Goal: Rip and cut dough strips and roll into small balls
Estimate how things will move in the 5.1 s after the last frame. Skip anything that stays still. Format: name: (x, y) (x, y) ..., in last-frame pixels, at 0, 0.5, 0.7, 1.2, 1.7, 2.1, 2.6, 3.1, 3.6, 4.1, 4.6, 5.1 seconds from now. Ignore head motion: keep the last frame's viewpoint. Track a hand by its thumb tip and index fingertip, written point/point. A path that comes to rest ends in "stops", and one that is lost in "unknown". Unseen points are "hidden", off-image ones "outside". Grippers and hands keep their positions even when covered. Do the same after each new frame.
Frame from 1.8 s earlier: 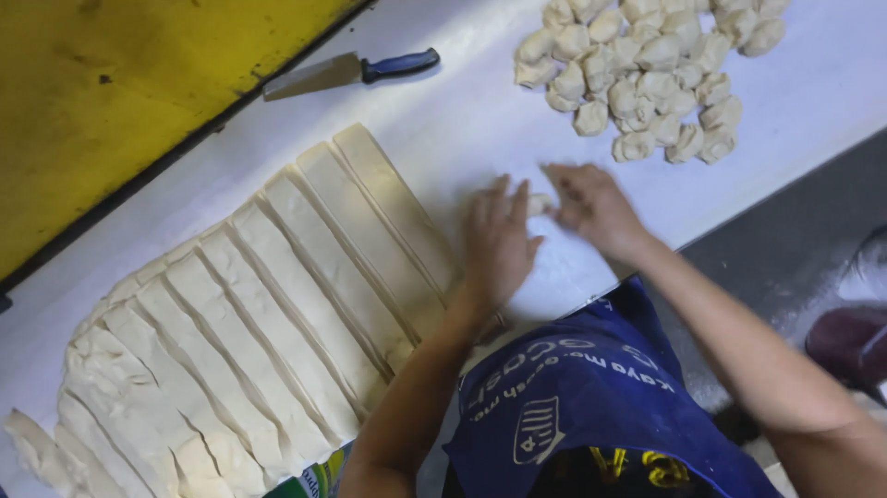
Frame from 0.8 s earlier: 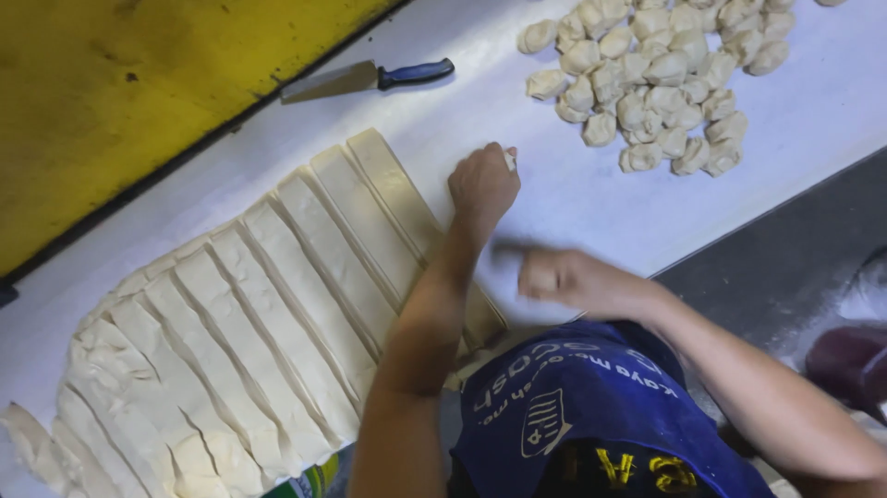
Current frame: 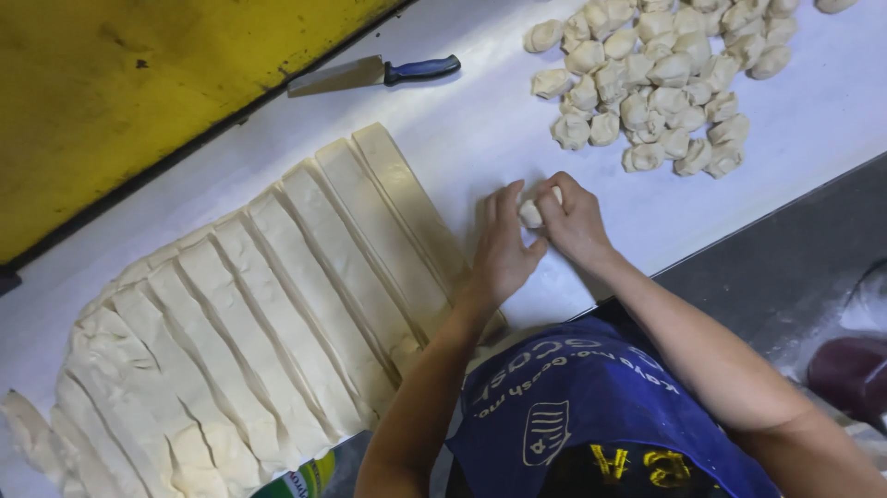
blue-handled knife: (374, 73) (374, 73) (374, 73) (374, 73) (374, 73) (380, 79) (439, 136) (385, 206) (410, 240) (480, 379) (392, 271) (342, 194)
short piece of dough: (534, 212) (536, 189) (486, 133) (565, 274) hidden hidden hidden hidden hidden hidden hidden hidden
small dough ball: hidden hidden hidden (527, 92) (496, 32) stops
left hand: (539, 238)/(522, 183) (529, 162)/(518, 185) (499, 128)/(488, 147) (571, 269)/(564, 272) (599, 262)/(595, 260) (605, 247)/(600, 248) (565, 332)/(556, 330) (403, 384)/(406, 367) (401, 375)/(400, 364) (399, 363)/(405, 361) (418, 401)/(412, 383) (399, 396)/(396, 387)
right hand: (534, 192)/(532, 194) (538, 218)/(544, 230) (528, 267)/(515, 255) (537, 100)/(529, 81) (505, 158)/(500, 153) (446, 95)/(412, 54) (412, 184)/(423, 166) (362, 250)/(350, 203) (388, 282)/(382, 241) (479, 445)/(472, 387) (371, 334)/(364, 282) (326, 242)/(315, 200)

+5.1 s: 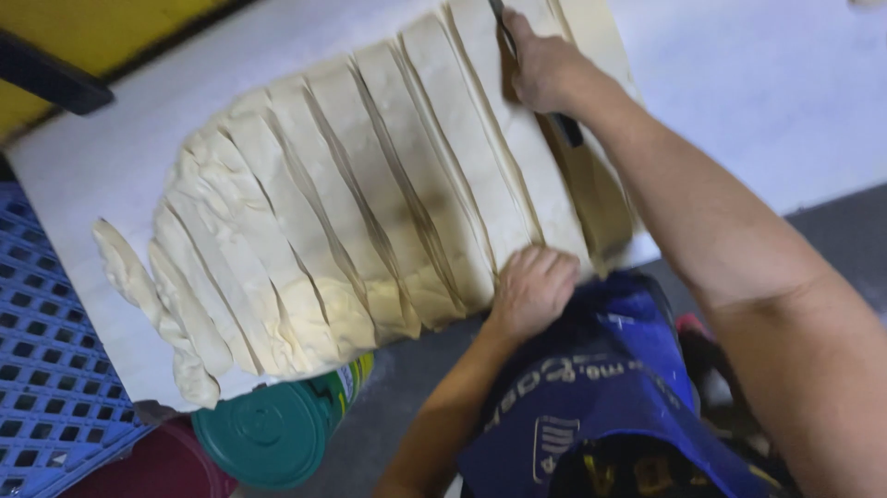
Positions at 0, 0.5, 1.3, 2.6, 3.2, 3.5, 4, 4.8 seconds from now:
blue-handled knife: (513, 50) (613, 278) (471, 95) (642, 188) (380, 177) stops
long dough strip: (606, 55) (606, 55) (606, 55) (606, 55) (606, 55) (606, 55) (606, 55) (607, 94)
left hand: (580, 280)/(575, 271) (583, 292)/(579, 264) (517, 282)/(510, 269) (486, 273)/(488, 280) (632, 291)/(614, 293) (787, 251)/(764, 246) (879, 201)/(838, 209) (499, 49)/(499, 37)
right hand: (518, 89)/(513, 33) (642, 338)/(620, 279) (462, 131)/(458, 66) (636, 211)/(634, 211) (629, 149)/(616, 145) (765, 89)/(776, 75) (793, 106)/(778, 96) outside

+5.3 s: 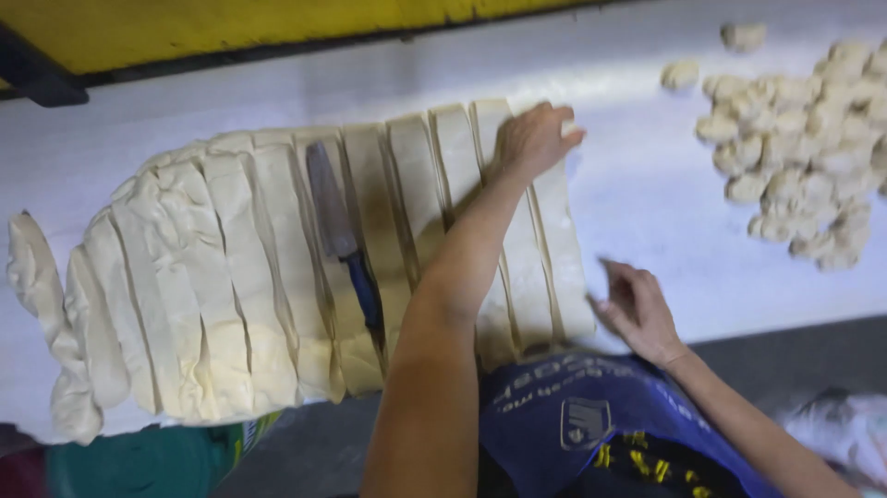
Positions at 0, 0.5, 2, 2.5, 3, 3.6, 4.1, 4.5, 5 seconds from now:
long dough strip: (557, 228) (680, 255) (753, 244) (690, 240) (604, 234) (610, 265) (580, 274) (585, 285) (582, 298)
left hand: (581, 131)/(575, 121) (656, 153)/(663, 154) (632, 161)/(605, 152) (690, 203)/(637, 222) (680, 270)/(690, 237) (653, 304)/(658, 266) (625, 320)/(608, 297) (626, 322)/(622, 283) (671, 318)/(674, 293)
right hand: (599, 303)/(607, 267) (715, 274)/(694, 245) (671, 249)/(690, 211) (737, 248)/(718, 254) (679, 272)/(687, 239) (686, 308)/(698, 270) (657, 253)/(672, 222) (665, 311)/(687, 268) (720, 294)/(709, 282)

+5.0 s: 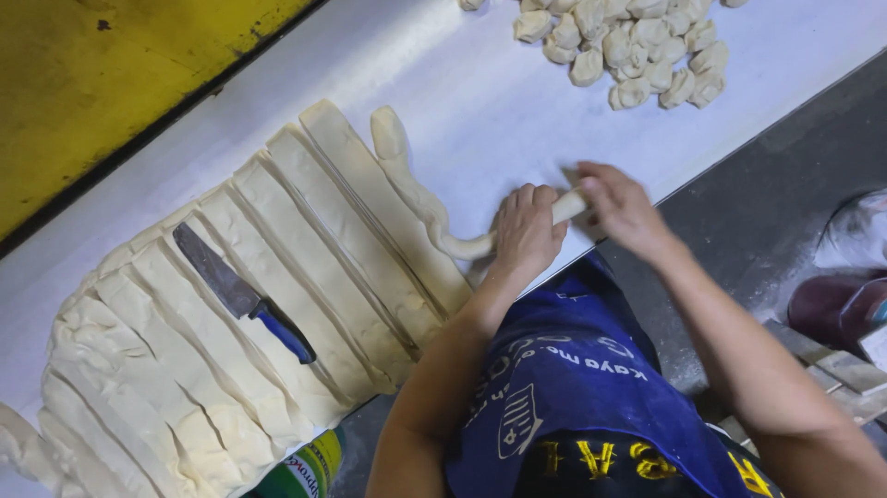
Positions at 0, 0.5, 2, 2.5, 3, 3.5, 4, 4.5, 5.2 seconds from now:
long dough strip: (464, 248) (443, 233) (425, 208) (423, 205) (418, 202) (429, 214) (442, 189) (461, 203) (448, 198)
left hand: (561, 225)/(550, 201) (566, 191)/(557, 189) (515, 221)/(500, 191) (515, 167)/(499, 168) (500, 225)/(480, 194) (535, 233)/(521, 178) (528, 191)/(498, 181) (541, 196)/(532, 176) (533, 164)/(523, 150)
right hand: (581, 184)/(573, 176) (568, 179)/(567, 194) (501, 184)/(506, 203) (498, 319)/(503, 329) (480, 186)/(486, 194) (505, 173)/(513, 117) (535, 190)/(530, 156) (550, 173)/(550, 156) (536, 170)/(534, 136)

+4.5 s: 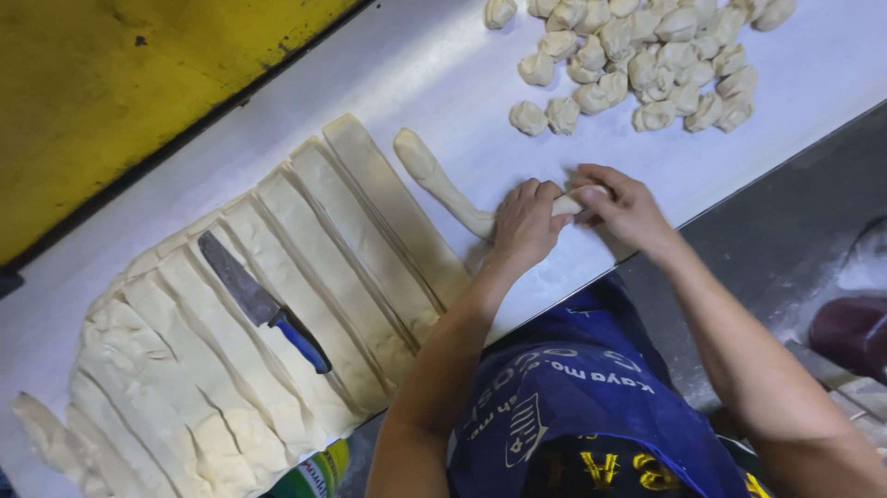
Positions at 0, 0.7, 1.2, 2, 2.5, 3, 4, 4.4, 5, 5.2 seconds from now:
long dough strip: (482, 224) (469, 219) (462, 211) (456, 206) (560, 218) (557, 228) (539, 225) (536, 215) (504, 236) (514, 237)
small dough ball: hidden hidden hidden hidden hidden hidden hidden (669, 116) (629, 125) (629, 125)
left hand: (563, 220)/(554, 200) (556, 188)/(546, 173) (535, 210)/(527, 198) (435, 151)/(427, 166) (541, 231)/(532, 193) (550, 252)/(520, 214) (622, 208)/(613, 203) (579, 209)/(572, 194) (576, 191)/(570, 194) (579, 238)/(562, 184)
right hand: (573, 199)/(573, 181) (560, 199)/(559, 164) (526, 179)/(533, 190) (477, 232)/(477, 206) (541, 257)/(542, 210) (563, 270)/(558, 217) (625, 194)/(624, 210) (656, 170)/(669, 145) (590, 240)/(581, 248) (596, 198)/(611, 152)

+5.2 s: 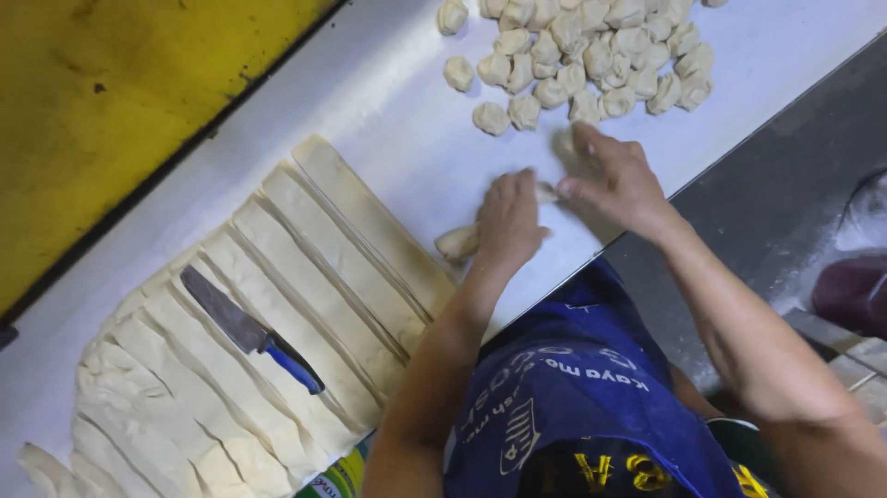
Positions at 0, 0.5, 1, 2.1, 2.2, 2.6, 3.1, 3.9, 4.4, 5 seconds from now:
long dough strip: (488, 227) (471, 221) (486, 211) (460, 226) (467, 226) (467, 209) (477, 219) (463, 181) (475, 198) (470, 182)
left hand: (552, 222)/(531, 169) (532, 202)/(530, 191) (498, 222)/(487, 201) (483, 230)/(464, 210) (496, 215)/(478, 208) (500, 207)/(461, 171) (478, 235)/(467, 205) (477, 196)/(451, 156) (483, 205)/(464, 181) (483, 182)/(475, 182)
right hand: (561, 182)/(573, 133) (534, 176)/(539, 192) (505, 180)/(504, 174) (462, 203)/(468, 209) (473, 193)/(482, 199) (502, 199)/(512, 158) (484, 193)/(480, 196) (469, 184)/(465, 133) (480, 161)/(473, 177) (468, 158)/(475, 173)

